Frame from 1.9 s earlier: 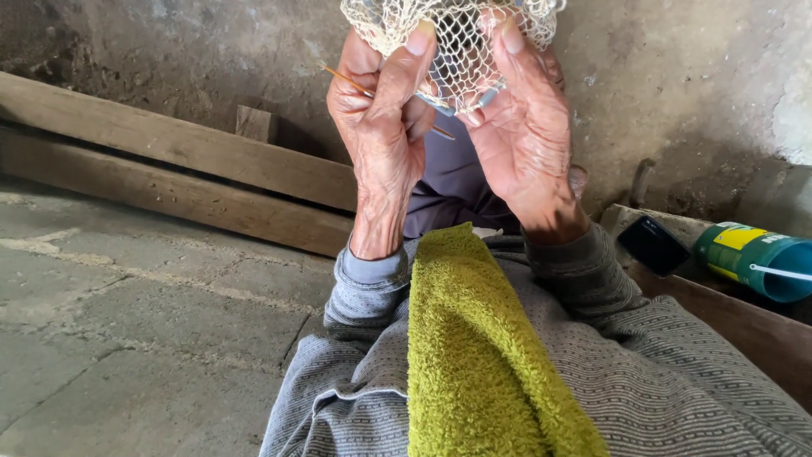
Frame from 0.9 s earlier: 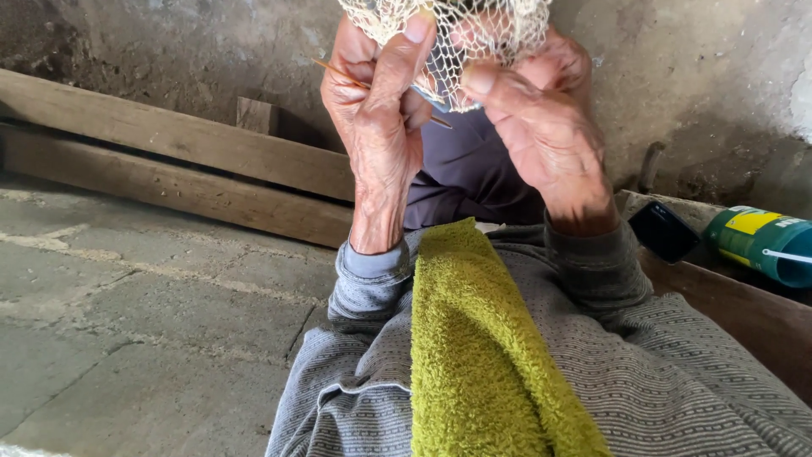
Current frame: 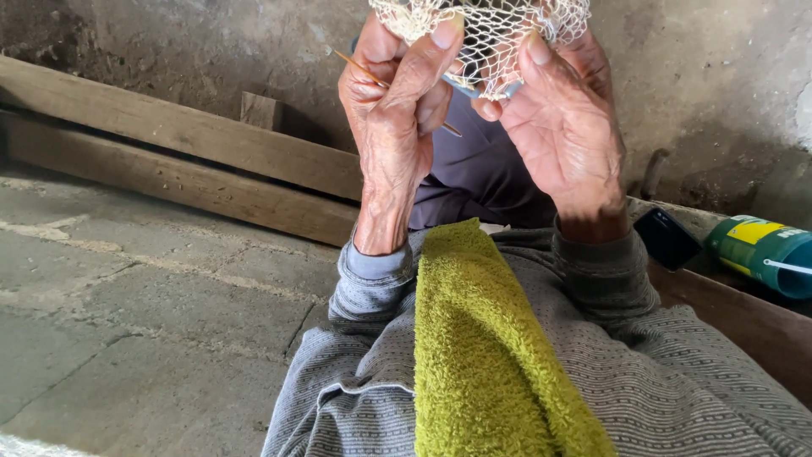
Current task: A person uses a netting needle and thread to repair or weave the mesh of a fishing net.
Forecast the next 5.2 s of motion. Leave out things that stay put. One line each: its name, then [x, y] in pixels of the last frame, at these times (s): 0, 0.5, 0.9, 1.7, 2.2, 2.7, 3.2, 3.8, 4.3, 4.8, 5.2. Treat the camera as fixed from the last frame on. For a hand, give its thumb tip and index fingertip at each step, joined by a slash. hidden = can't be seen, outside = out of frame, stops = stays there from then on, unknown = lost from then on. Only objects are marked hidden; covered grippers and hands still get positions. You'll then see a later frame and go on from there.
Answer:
white mesh fishing net: [485, 36] [495, 40] [501, 44] [523, 42] [529, 44] [524, 41] [526, 47] [524, 46] [524, 44] [534, 10] outside
thin wooden netting needle: [391, 89] [396, 87] [402, 89] [410, 95] [427, 118] [402, 124] [384, 132] [391, 152] [379, 154] [381, 134] [387, 132]
left hand: [447, 39]/[440, 22] [458, 35]/[445, 34] [465, 37]/[445, 45] [482, 42]/[466, 51] [386, 107]/[449, 58] [441, 79]/[452, 89] [417, 83]/[431, 93] [437, 106]/[446, 105] [353, 181]/[381, 120] [349, 83]/[426, 80] [374, 95]/[414, 83]
right hand: [527, 52]/[537, 19] [533, 52]/[533, 39] [514, 68]/[554, 83] [501, 93]/[536, 15] [494, 94]/[535, 29] [504, 76]/[537, 29] [510, 74]/[541, 36] [506, 77]/[535, 39] [508, 76]/[535, 37] [577, 22]/[557, 1] outside

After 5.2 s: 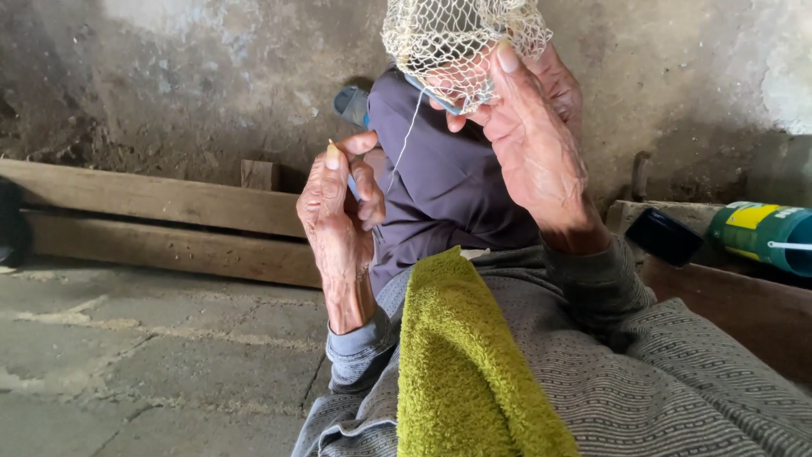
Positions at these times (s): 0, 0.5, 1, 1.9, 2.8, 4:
white mesh fishing net: [459, 46] [506, 22] outside [484, 49] [472, 83] [465, 93]
thin wooden netting needle: [353, 185] [363, 197] [360, 202] [414, 176] [432, 167] [433, 167]
left hand: [335, 158]/[370, 141] [356, 160]/[387, 154] [347, 169]/[379, 162] [418, 171]/[441, 166] [444, 161]/[451, 134] [440, 160]/[452, 131]
right hand: [500, 57]/[488, 44] [565, 58]/[556, 79] [586, 42]/[590, 33] [507, 89]/[574, 10] [481, 117]/[529, 38] [474, 119]/[503, 54]

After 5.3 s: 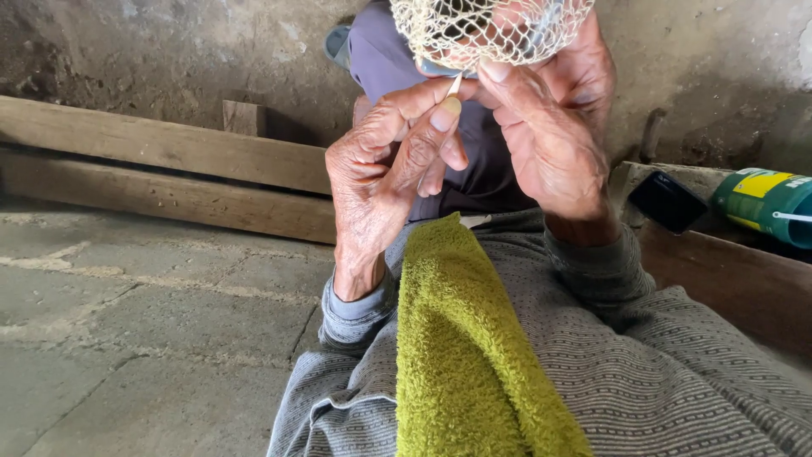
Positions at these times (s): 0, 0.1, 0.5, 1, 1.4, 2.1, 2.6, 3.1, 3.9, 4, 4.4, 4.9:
white mesh fishing net: [486, 32] [485, 31] [483, 29] [483, 31] [480, 33] [484, 35] [487, 36] [490, 34] [489, 31] [487, 32] [488, 35] [517, 17]
thin wooden netting needle: [433, 137] [431, 138] [435, 140] [433, 148] [429, 153] [431, 152] [432, 153] [436, 151] [433, 150] [431, 150] [434, 150] [432, 157]
right hand: [493, 64]/[520, 1] [491, 63]/[513, 11] [484, 68]/[503, 14] [480, 66]/[507, 18] [477, 69]/[505, 20] [479, 69]/[503, 26] [483, 69]/[510, 20] [485, 66]/[513, 18] [486, 63]/[507, 21] [484, 63]/[506, 18] [485, 63]/[506, 19] [525, 40]/[535, 15]

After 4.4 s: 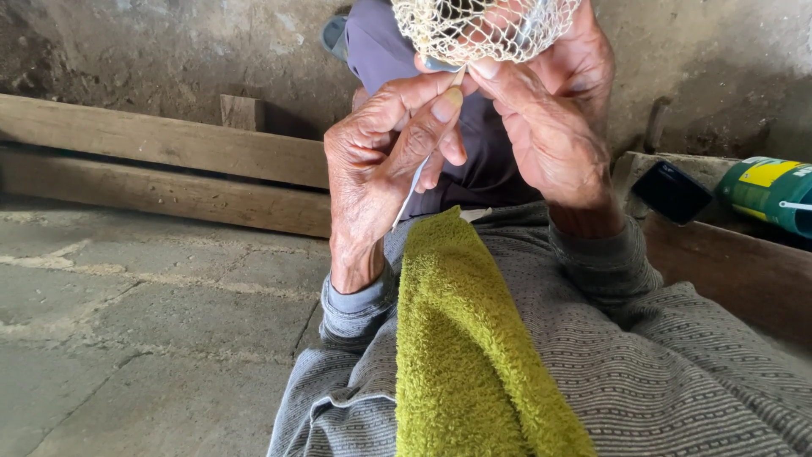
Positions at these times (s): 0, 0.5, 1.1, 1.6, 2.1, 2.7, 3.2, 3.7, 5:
white mesh fishing net: [483, 29] [514, 9] [503, 15] [498, 18] [493, 21] [484, 30] [482, 34] [480, 36] [470, 45]
thin wooden netting needle: [429, 150] [427, 157] [439, 128] [440, 122] [437, 120] [431, 116] [429, 114] [425, 113] [426, 122]
left hand: [447, 111]/[459, 76] [444, 123]/[456, 86] [453, 116]/[468, 81] [456, 110]/[469, 80] [453, 109]/[462, 78] [451, 111]/[461, 80] [455, 114]/[457, 85] [453, 111]/[448, 93] [446, 125]/[417, 114]
right hand: [481, 58]/[502, 12] [522, 33]/[533, 7] [524, 33]/[535, 11] [521, 28]/outside [515, 31]/[527, 2] [512, 35]/[522, 15] [510, 36]/[516, 13] [509, 37]/[515, 24] [483, 53]/[499, 2]

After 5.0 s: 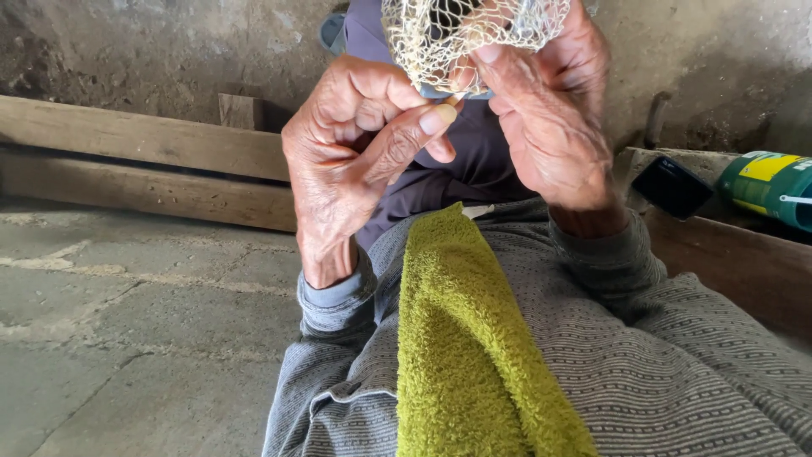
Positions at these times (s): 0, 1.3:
left hand: [446, 119]/[416, 108] [453, 115]/[434, 94]
right hand: [483, 46]/outside [489, 30]/outside

